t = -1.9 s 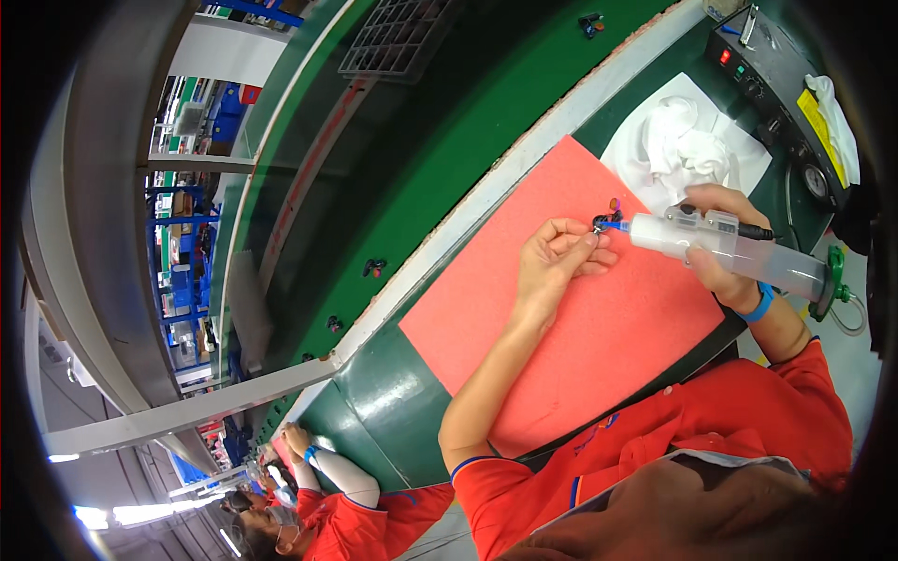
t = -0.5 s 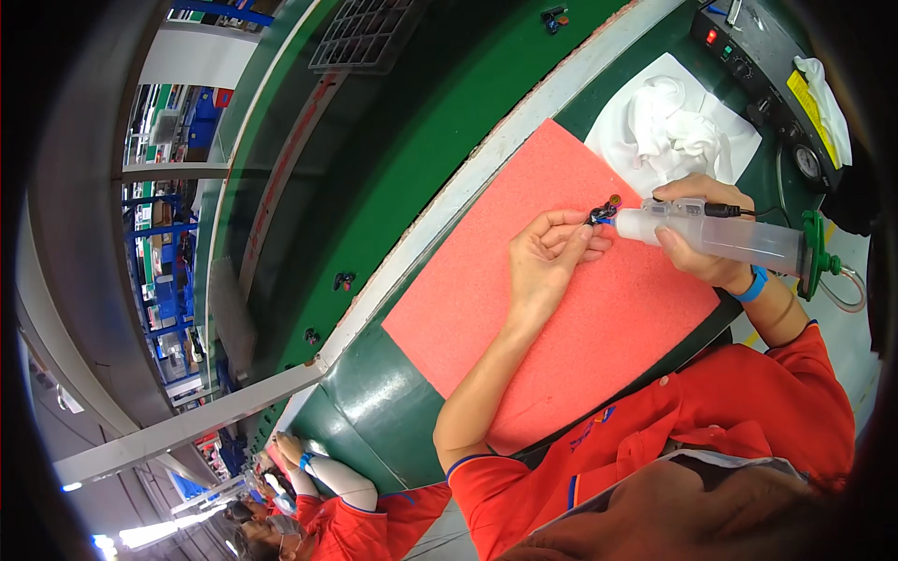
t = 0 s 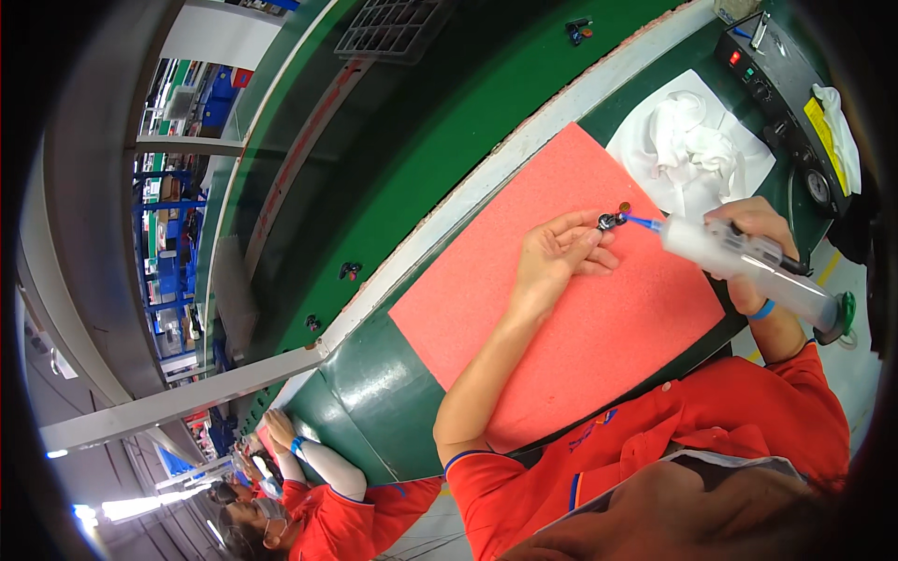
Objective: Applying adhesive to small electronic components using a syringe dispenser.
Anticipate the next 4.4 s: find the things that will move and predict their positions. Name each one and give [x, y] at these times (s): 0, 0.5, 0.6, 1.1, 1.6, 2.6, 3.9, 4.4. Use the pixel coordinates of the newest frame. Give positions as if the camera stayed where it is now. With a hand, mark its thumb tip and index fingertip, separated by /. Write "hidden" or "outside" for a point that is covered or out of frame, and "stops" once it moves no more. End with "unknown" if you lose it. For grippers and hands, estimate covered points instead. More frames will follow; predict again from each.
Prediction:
clear adhesive syringe with blue tip: [744, 266] [732, 274] [725, 276] [720, 280] [732, 277] [746, 257] [726, 266] [713, 272]
pair of small black earbud components: [612, 217] [602, 241] [605, 242] [608, 245] [587, 223] [396, 217] stops
pair of small black earbud components: [579, 31] [579, 31] [579, 31] [579, 31] [579, 31] hidden [613, 219] [615, 222]
left hand: [596, 234]/[601, 220] [596, 235]/[605, 220] [597, 235]/[606, 220] [600, 238]/[605, 220] [574, 218]/[576, 204] [541, 47]/[540, 41] [593, 232]/[590, 226] [596, 235]/[594, 230]
right hand: [718, 274]/[727, 215] [693, 281]/[701, 227] [686, 276]/[692, 231] [676, 268]/[680, 234] [694, 268]/[706, 228] [711, 257]/[732, 206] [686, 265]/[689, 220] [671, 269]/[670, 225]

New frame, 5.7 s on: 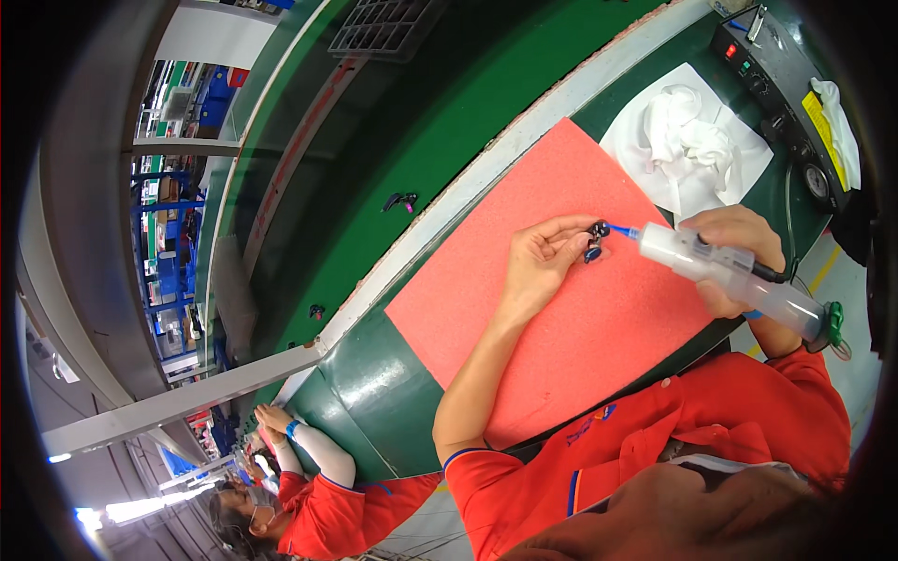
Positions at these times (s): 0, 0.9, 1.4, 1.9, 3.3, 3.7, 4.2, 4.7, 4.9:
clear adhesive syringe with blue tip: [730, 275] [713, 282] [730, 264] [726, 246] [722, 224] [721, 221] [723, 212] [715, 217] [720, 222]
pair of small black earbud components: [595, 240] [601, 245] [560, 171] [458, 118] stops
left hand: [589, 236]/[597, 219] [592, 238]/[599, 223] [546, 165]/[545, 152] [518, 146]/[527, 143] [650, 289]/[622, 293] [666, 341]/[663, 329] [676, 330]/[679, 316] [682, 321]/[679, 310] [689, 327]/[672, 323]
right hand: [700, 286]/[710, 225] [675, 277]/[675, 240] [689, 261]/[706, 217] [687, 238]/[702, 187] [711, 233]/[712, 170] [704, 235]/[707, 168] [702, 223]/[704, 166] [691, 224]/[694, 169] [686, 229]/[694, 175]

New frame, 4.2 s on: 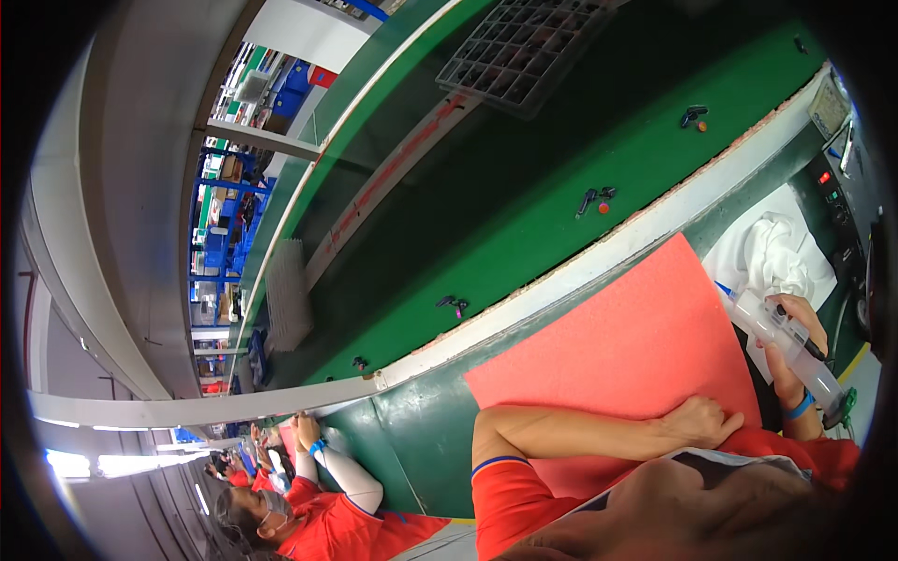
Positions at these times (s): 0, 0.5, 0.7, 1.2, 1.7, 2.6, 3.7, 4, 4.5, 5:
clear adhesive syringe with blue tip: [789, 346] [782, 352] [784, 357] [790, 357] [786, 360] [824, 373] [809, 379] [799, 366] [791, 381] [776, 394]
pair of small black earbud components: [693, 118] [693, 118] [693, 118] [693, 118] [693, 118] [693, 118] [677, 321] [665, 346] [672, 316] [692, 317]
left hand: [721, 432]/[726, 419] [728, 425]/[727, 415] [732, 431]/[719, 426] [732, 426]/[714, 425] [729, 422]/[711, 423] [707, 231]/[704, 237] [659, 291]/[660, 284] [644, 337]/[646, 326] [668, 343]/[666, 338] [675, 327]/[677, 321]
right hand: [769, 353]/[784, 302] [762, 353]/[777, 306] [756, 358]/[776, 314] [758, 356]/[777, 314] [753, 357]/[774, 315] [792, 368]/[820, 326] [777, 372]/[805, 331] [778, 355]/[795, 316] [773, 381]/[796, 321] [751, 402]/[768, 350]

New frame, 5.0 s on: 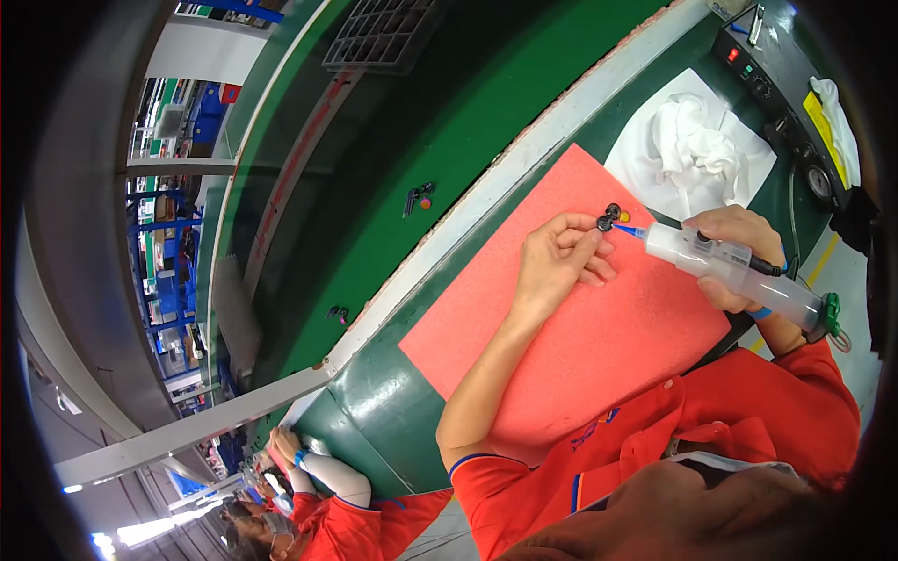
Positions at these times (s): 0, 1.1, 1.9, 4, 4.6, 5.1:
clear adhesive syringe with blue tip: [732, 273] [713, 275] [715, 275] [713, 283] [716, 276] [750, 255]
pair of small black earbud components: [612, 217] [618, 222] [618, 221] [621, 223] [620, 221] [599, 249]
right hand: [705, 289]/[706, 226] [674, 273]/[674, 231] [674, 272]/[679, 232] [671, 280]/[675, 239] [674, 277]/[679, 235] [730, 263]/[736, 206]

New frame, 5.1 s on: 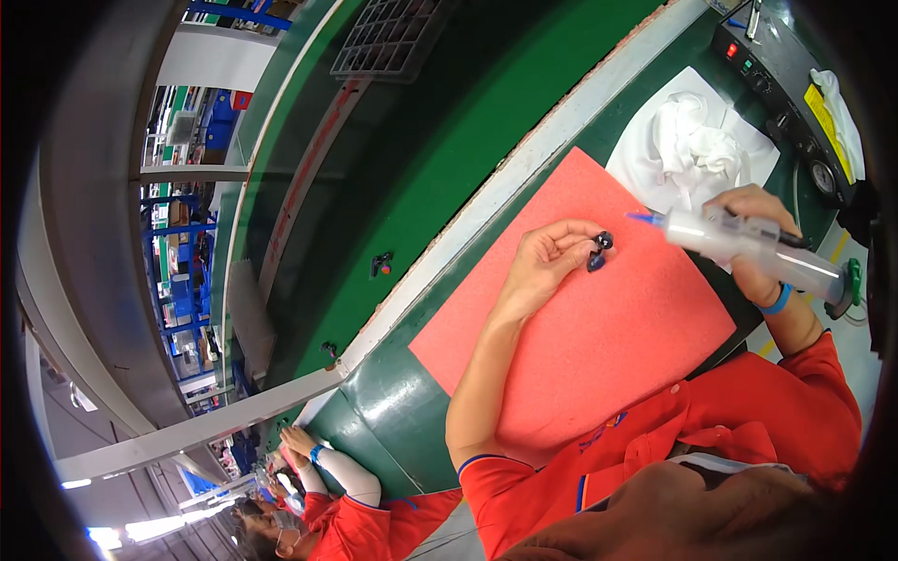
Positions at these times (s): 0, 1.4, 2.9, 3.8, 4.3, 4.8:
clear adhesive syringe with blue tip: [751, 252] [778, 288] [834, 219] [813, 181] [829, 197] [829, 197]
pair of small black earbud components: [599, 250] [615, 230] [501, 207] stops
crumpled white wiping cloth: [695, 144] [695, 144] [705, 187] [705, 183] [698, 172] [667, 168]
left hand: [591, 245]/[601, 232] [582, 226]/[586, 212] [688, 154]/[693, 141] [680, 155]/[685, 130] [638, 79]/[648, 80] [580, 55]/[615, 59]
right hand: [730, 261]/[735, 204] [711, 280]/[724, 234] [766, 174]/[759, 149] [795, 153]/[766, 153] [756, 182]/[756, 204] [683, 143]/[692, 135]

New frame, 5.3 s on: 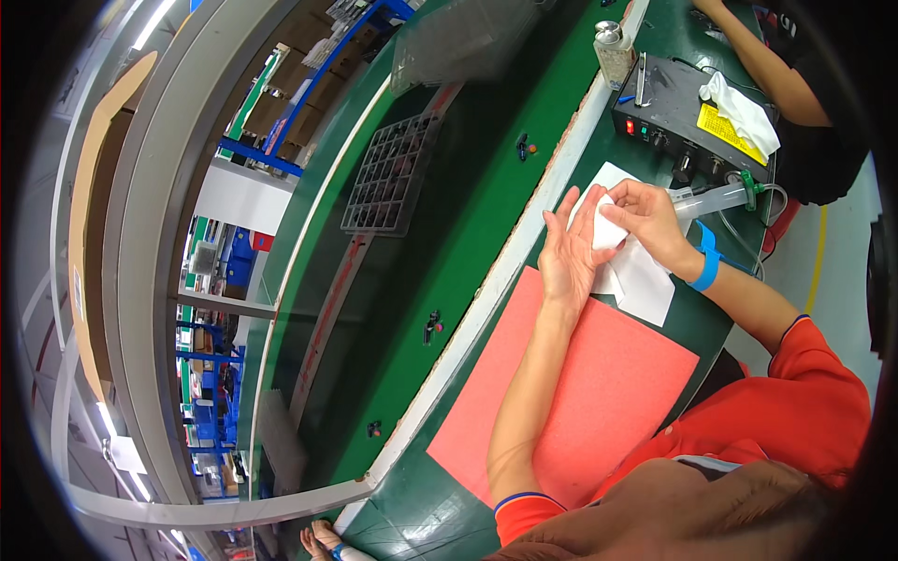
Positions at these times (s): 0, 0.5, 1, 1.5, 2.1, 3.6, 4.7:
clear adhesive syringe with blue tip: [704, 202] [704, 202] [704, 202] [704, 202] [689, 199] [675, 177] [655, 176]
crumpled white wiping cloth: [612, 236] [601, 237] [578, 261] [603, 254] [598, 240] [486, 398] [486, 398]
left hand: [540, 211]/[576, 189] [504, 208]/[549, 184] [433, 225]/[519, 189] [579, 246]/[573, 232] [554, 237]/[552, 236] [393, 521]/[557, 473] outside
right hand: [604, 206]/[605, 208] [607, 205]/[610, 205] [603, 242]/[601, 235] [683, 258]/[679, 257] [691, 190]/[685, 207] [673, 153]/[652, 145] [674, 159]/[659, 143]

